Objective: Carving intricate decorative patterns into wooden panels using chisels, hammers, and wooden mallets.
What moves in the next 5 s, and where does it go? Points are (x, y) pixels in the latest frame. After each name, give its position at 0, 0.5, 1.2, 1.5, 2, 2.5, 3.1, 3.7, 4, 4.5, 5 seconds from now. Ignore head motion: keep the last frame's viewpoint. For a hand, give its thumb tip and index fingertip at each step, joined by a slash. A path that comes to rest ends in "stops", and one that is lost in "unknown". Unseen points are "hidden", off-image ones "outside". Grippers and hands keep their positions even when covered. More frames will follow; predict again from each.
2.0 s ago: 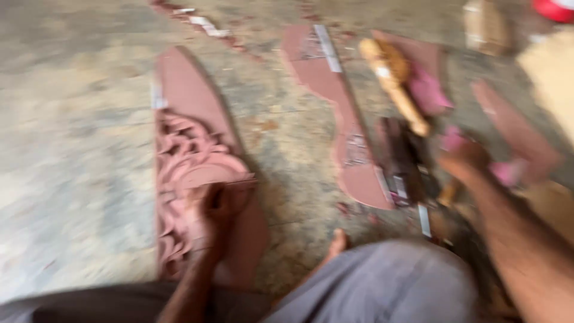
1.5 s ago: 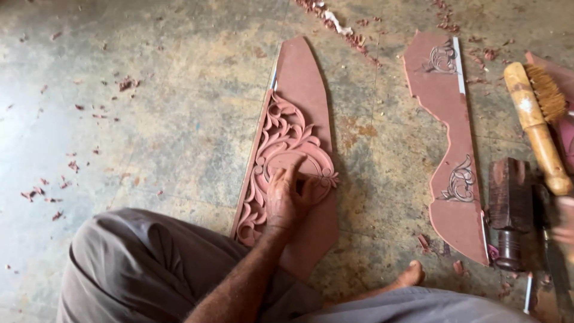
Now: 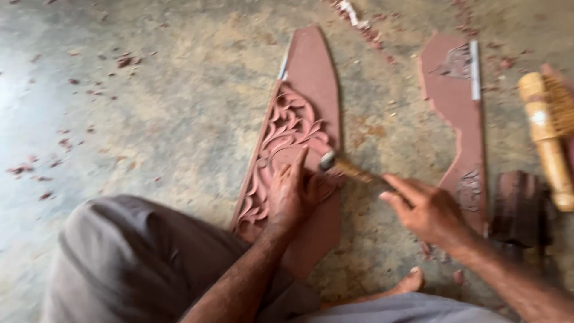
ball-peen hammer with wooden handle: (362, 175) (376, 169) (334, 120) (336, 121) (335, 123) (353, 125) (355, 171) (351, 164) (350, 170) (350, 176) (362, 164)
left hand: (317, 181)/(302, 146) (315, 197)/(285, 154) (319, 196)/(288, 156) (318, 195)/(299, 149) (319, 194)/(303, 155) (318, 196)/(300, 155) (320, 195)/(303, 153) (322, 195)/(302, 155) stops
right hand: (384, 200)/(382, 176) (388, 196)/(395, 195) (331, 151)/(332, 142) (333, 154)/(336, 145) (333, 157)/(335, 146) (357, 162)/(368, 164) (375, 197)/(378, 187) (373, 192)/(381, 185) (373, 195)/(381, 187) (375, 196)/(382, 189) (376, 190)/(383, 184)

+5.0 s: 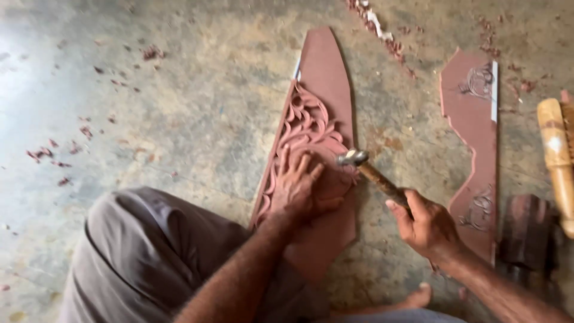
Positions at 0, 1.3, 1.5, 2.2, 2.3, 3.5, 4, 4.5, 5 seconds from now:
ball-peen hammer with wooden handle: (380, 181) (407, 170) (548, 183) outside outside outside stops
left hand: (336, 207)/(319, 166) (331, 208)/(311, 161) (310, 192)/(282, 143) (277, 195)/(264, 181) (280, 196)/(266, 180) (295, 193)/(284, 193) (411, 228)/(401, 231) (388, 227)/(395, 242) (389, 229)/(406, 248)
right hand: (388, 207)/(395, 201) (420, 196)/(425, 199) (535, 199)/(530, 209) outside outside (381, 218)/(389, 225) outside outside outside

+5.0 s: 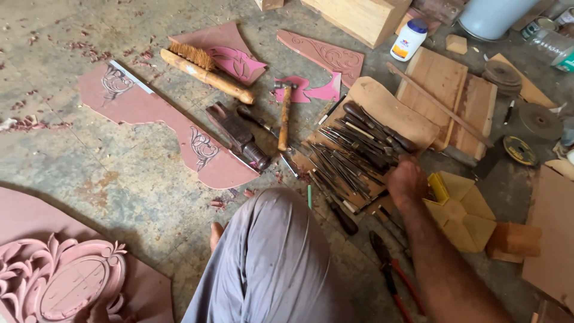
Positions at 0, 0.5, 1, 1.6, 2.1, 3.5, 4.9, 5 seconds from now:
dark wooden mallet: (238, 135) (238, 135) (238, 135) (238, 135) (238, 135) (264, 152) (32, 239) (18, 238)
thin metal carving chisel: hidden hidden hidden hidden hidden (4, 297) (43, 289) (36, 290)
left hand: (214, 223)/(240, 217) (216, 228)/(240, 222) (215, 230)/(240, 224) (216, 231)/(236, 227) (214, 230)/(236, 226) (36, 290)/(34, 285) (66, 293)/(58, 289) (65, 293)/(58, 288)
right hand: (396, 170)/(398, 160) (383, 167)/(385, 162) (359, 167)/(357, 163) (366, 179)/(365, 174) (367, 190)/(369, 185) (222, 135)/(241, 125) (44, 246)/outside (38, 251)/outside

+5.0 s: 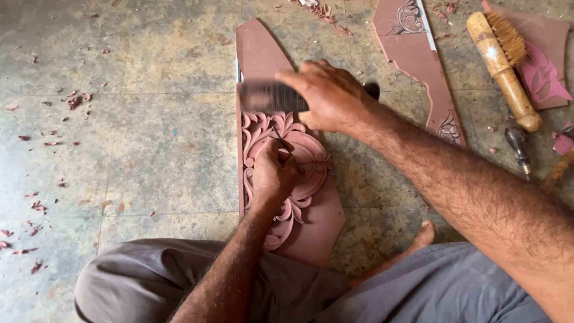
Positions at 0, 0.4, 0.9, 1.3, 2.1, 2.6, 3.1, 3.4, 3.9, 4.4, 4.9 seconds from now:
dark wooden mallet: (303, 95) (311, 99) (315, 98) (319, 109) (312, 107) (303, 101) (300, 100) (315, 108) (303, 101) (307, 110) (312, 111)
thin metal carving chisel: (282, 141) (278, 140) (288, 143) (292, 145) (285, 148) (278, 147) (280, 145) (285, 154) (273, 149) (283, 153) (288, 151)
right hand: (309, 116)/(283, 86) (307, 127)/(290, 84) (310, 123)/(293, 83) (313, 132)/(297, 98) (303, 113)/(278, 97) (305, 124)/(276, 85) (296, 116)/(269, 90) (315, 114)/(282, 103) (310, 113)/(275, 80) (297, 116)/(269, 101) (300, 122)/(274, 105)

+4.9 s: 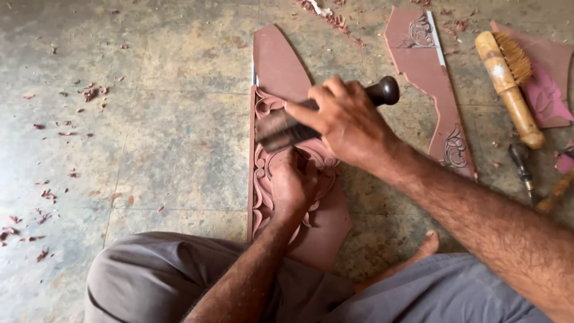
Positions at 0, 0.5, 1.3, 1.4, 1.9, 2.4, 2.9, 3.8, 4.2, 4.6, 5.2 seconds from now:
dark wooden mallet: (321, 114) (313, 105) (318, 116) (322, 114) (393, 128) (399, 117) (387, 139) (336, 197) (339, 197) (339, 191) (337, 200)
thin metal carving chisel: (299, 153) (283, 150) (298, 152) (296, 146) (273, 132) (238, 106) (283, 136) (295, 173) (295, 171) (283, 161) (293, 174)
left hand: (311, 163)/(306, 161) (302, 160)/(299, 160) (311, 160)/(307, 159) (312, 158)/(308, 154) (280, 134)/(283, 136) (260, 115)/(258, 113) (276, 135)/(288, 131) (284, 166)/(303, 155) (285, 165)/(302, 155) (283, 152)/(298, 144) (285, 170)/(301, 155)
right hand: (314, 124)/(290, 106) (309, 130)/(288, 86) (312, 125)/(290, 105) (321, 128)/(302, 101) (371, 148)/(381, 104) (388, 143)/(396, 114) (382, 162)/(389, 133) (338, 210)/(331, 180) (345, 213)/(339, 174) (345, 209)/(338, 167) (342, 221)/(333, 176)

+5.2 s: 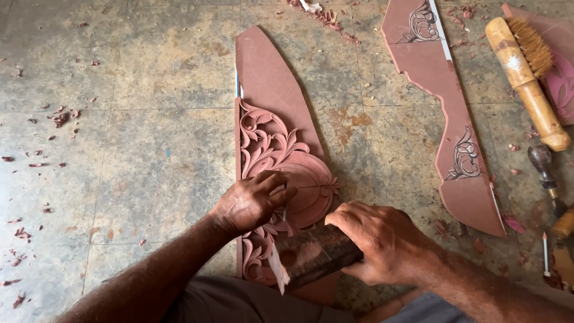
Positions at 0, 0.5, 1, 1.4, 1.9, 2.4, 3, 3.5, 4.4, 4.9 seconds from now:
dark wooden mallet: (336, 247) (339, 248) (337, 240) (336, 248) (338, 246) (341, 235) (341, 247) (342, 262) (339, 233) (338, 251)
thin metal carving chisel: (285, 209) (287, 206) (279, 195) (284, 209) (289, 208) (287, 208) (290, 211) (291, 209) (289, 203) (290, 211)
left hand: (276, 204)/(294, 188) (276, 200)/(294, 187) (278, 185)/(292, 176) (279, 205)/(296, 189) (278, 201)/(296, 188) (275, 198)/(297, 188) (284, 195)/(301, 183) (285, 206)/(299, 190) (282, 196)/(299, 183) (284, 202)/(299, 187)
right hand: (344, 271)/(330, 219) (346, 263)/(337, 219) (347, 264)/(338, 213) (346, 272)/(336, 222) (346, 267)/(339, 224) (346, 266)/(347, 215) (350, 272)/(340, 221) (340, 276)/(330, 228) (348, 265)/(348, 216) (350, 277)/(340, 225)

